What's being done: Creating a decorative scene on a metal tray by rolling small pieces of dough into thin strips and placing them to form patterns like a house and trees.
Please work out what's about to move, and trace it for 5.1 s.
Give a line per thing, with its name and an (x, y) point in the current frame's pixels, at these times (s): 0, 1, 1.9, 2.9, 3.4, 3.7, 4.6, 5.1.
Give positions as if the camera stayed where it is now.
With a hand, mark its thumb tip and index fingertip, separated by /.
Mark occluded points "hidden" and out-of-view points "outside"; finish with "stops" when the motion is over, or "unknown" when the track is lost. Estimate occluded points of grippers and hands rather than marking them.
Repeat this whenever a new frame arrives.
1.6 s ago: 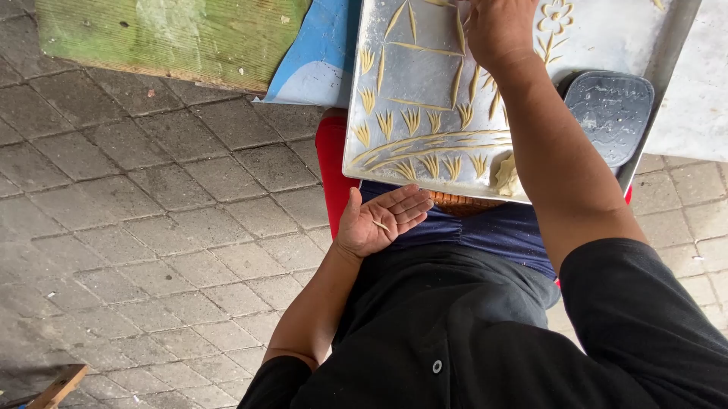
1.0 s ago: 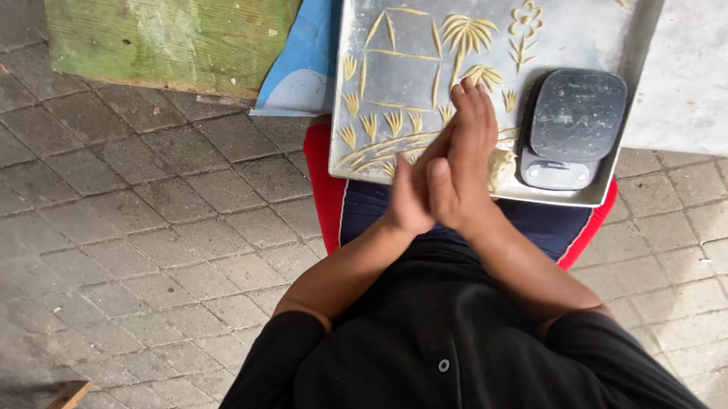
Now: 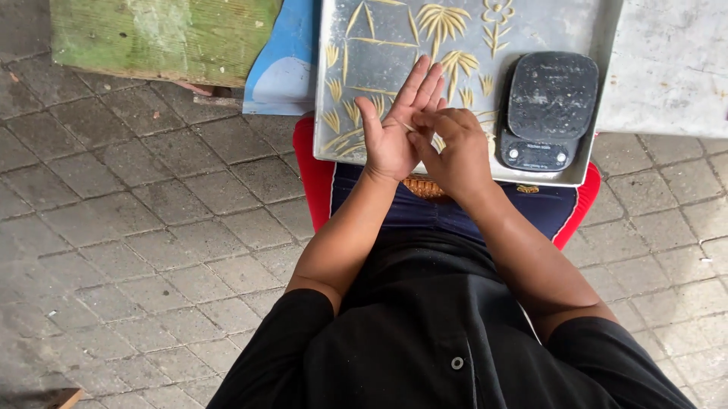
thin dough strip: (404, 125) (386, 114) hidden hidden (351, 26) (356, 25) (360, 22) (361, 20)
left hand: (355, 100)/(425, 61) (321, 87)/(407, 44) (295, 104)/(328, 66) (318, 159)/(336, 147) (317, 157)/(335, 146) (320, 156)/(335, 147) stops
right hand: (414, 135)/(417, 119) (446, 66)/(440, 53) (364, 40)/(366, 38) outside (355, 0)/(361, 17) outside/(368, 16) (360, 28)/(368, 18) (357, 29)/(366, 16)

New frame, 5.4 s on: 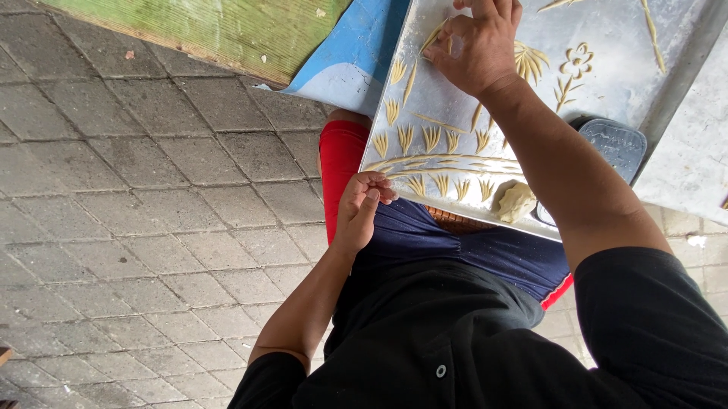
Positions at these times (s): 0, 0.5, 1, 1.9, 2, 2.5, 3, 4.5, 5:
right hand: (422, 51)/(440, 35) (444, 34)/(447, 31) (444, 33)/(446, 30) (440, 39)/(444, 35) (440, 40)/(444, 37) (446, 31)/(448, 28) (440, 46)/(438, 44) (423, 51)/(439, 40) (460, 28)/(462, 27)

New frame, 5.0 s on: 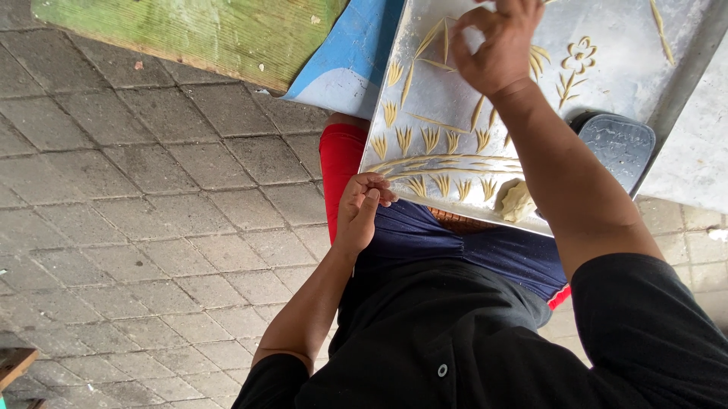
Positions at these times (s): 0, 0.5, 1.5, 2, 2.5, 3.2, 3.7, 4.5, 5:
thin dough strip: hidden hidden hidden (579, 173) (529, 219) (529, 241) (558, 247) (518, 250) hidden
left hand: (374, 191)/(381, 179) (397, 199)/(401, 189) (522, 206)/(520, 177) (513, 220)/(515, 198) (524, 233)/(520, 224) (527, 233)/(525, 231) (523, 204)/(518, 200) (543, 217)/(558, 203) (569, 221)/(630, 193)
right hand: (456, 27)/(457, 25) (556, 152)/(557, 150) (550, 191)/(544, 190) (579, 178)/(584, 171) (535, 223)/(540, 222) (532, 247)/(540, 253) (556, 249)/(559, 253) (514, 253)/(526, 248) (625, 270)/(640, 227)

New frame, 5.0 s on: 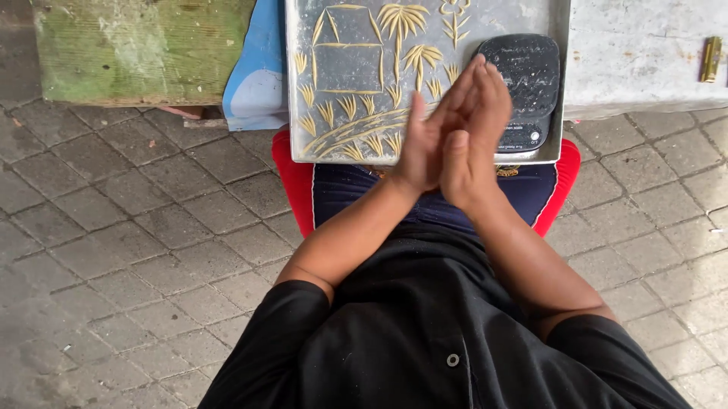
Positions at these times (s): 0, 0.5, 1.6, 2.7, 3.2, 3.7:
thin dough strip: hidden hidden (449, 141) (413, 118) (371, 64) (342, 26)
left hand: (424, 100)/(481, 64) (453, 96)/(484, 61) (391, 90)/(484, 69) (351, 89)/(426, 38) (280, 113)/(302, 80) (273, 177)/(279, 164)
right hand: (474, 117)/(483, 80) (531, 83)/(597, 37) (550, 93)/(558, 34) (419, 124)/(419, 111) (353, 48)/(352, 47) (335, 9)/(337, 15)

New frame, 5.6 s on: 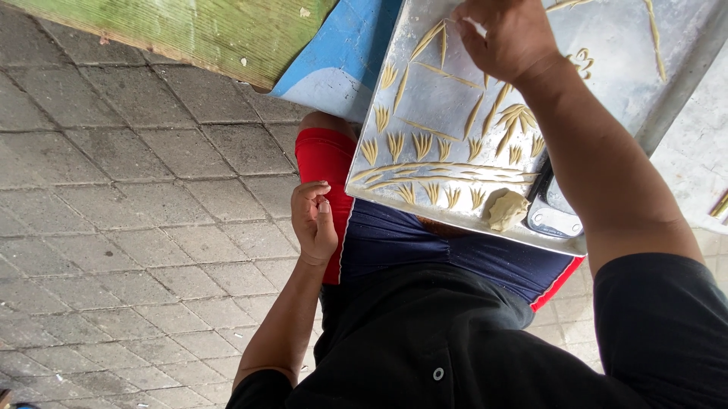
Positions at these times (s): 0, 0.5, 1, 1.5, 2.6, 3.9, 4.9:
thin dough strip: (446, 34) (442, 44) (444, 44) (441, 46) (443, 46) (441, 48) (439, 51)
right hand: (456, 20)/(460, 30) (452, 37)/(445, 35) (454, 24)/(454, 25) (446, 36)/(439, 30) (453, 32)/(444, 27) (440, 32)/(445, 27) (467, 24)/(454, 24)

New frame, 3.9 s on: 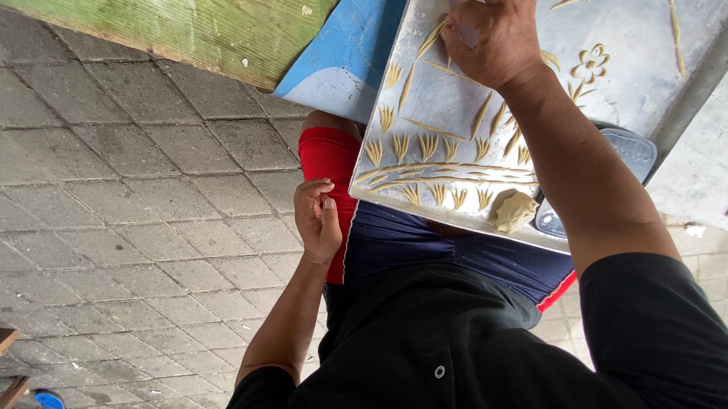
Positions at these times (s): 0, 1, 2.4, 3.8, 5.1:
left hand: (327, 199)/(332, 187) (328, 197)/(332, 186) (327, 202)/(325, 195) (476, 251)/(480, 240) (470, 247)/(476, 241)
right hand: (447, 27)/(453, 22) (476, 18)/(462, 18) (535, 210)/(540, 202) (527, 207)/(531, 212) (534, 203)/(537, 202)

